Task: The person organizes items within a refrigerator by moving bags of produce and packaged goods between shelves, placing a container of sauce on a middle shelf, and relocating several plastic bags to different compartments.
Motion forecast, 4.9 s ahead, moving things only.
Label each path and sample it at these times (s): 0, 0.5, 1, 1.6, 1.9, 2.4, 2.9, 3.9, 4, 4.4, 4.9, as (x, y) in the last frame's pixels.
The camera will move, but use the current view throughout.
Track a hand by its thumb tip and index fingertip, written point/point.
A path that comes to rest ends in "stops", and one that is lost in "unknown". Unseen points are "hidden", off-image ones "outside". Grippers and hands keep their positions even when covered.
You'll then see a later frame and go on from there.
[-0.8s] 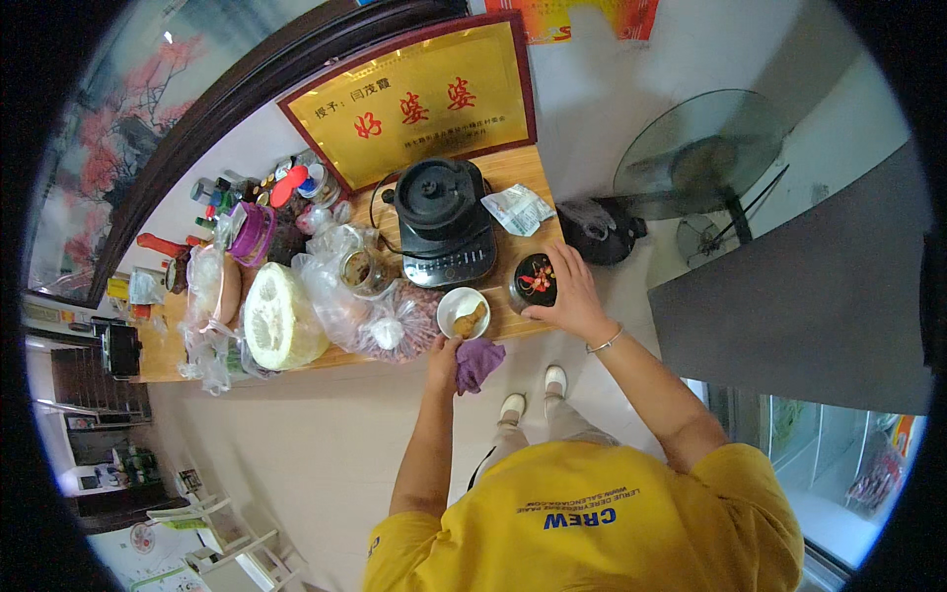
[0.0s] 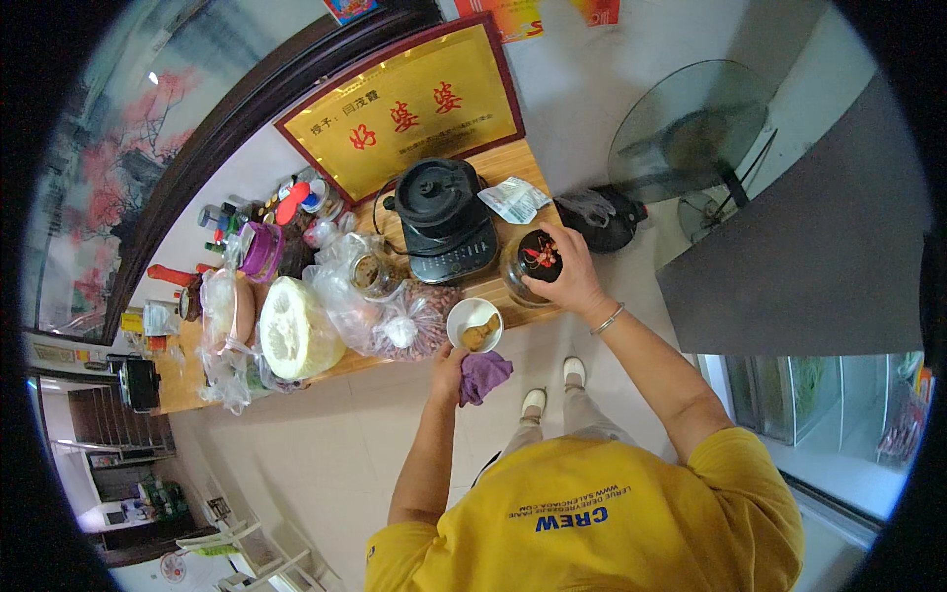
glass sauce jar with black lid: (533, 266) (639, 312) (811, 450) (907, 339) (900, 321) (905, 322) (903, 331) stops
small white bowl with sauce and spoon: (475, 326) (524, 314) (700, 378) (811, 400) (822, 391) (831, 391) (860, 397) (902, 373) stops
purple cloth: (484, 376) (495, 354) (641, 385) (761, 411) (775, 401) (783, 398) (811, 395) (802, 399) (798, 398) (749, 367) (569, 337)
left hand: (468, 347)/(468, 336) (506, 325)/(513, 312) (671, 365)/(677, 360) (783, 391)/(785, 378) (795, 383)/(795, 371) (805, 381)/(804, 370) (835, 379)/(834, 369) (820, 371)/(817, 369) (818, 367)/(815, 364) (742, 331)/(747, 339) (537, 338)/(537, 323)
right hand: (535, 277)/(550, 225) (639, 337)/(691, 303) (819, 456)/(845, 465) unknown

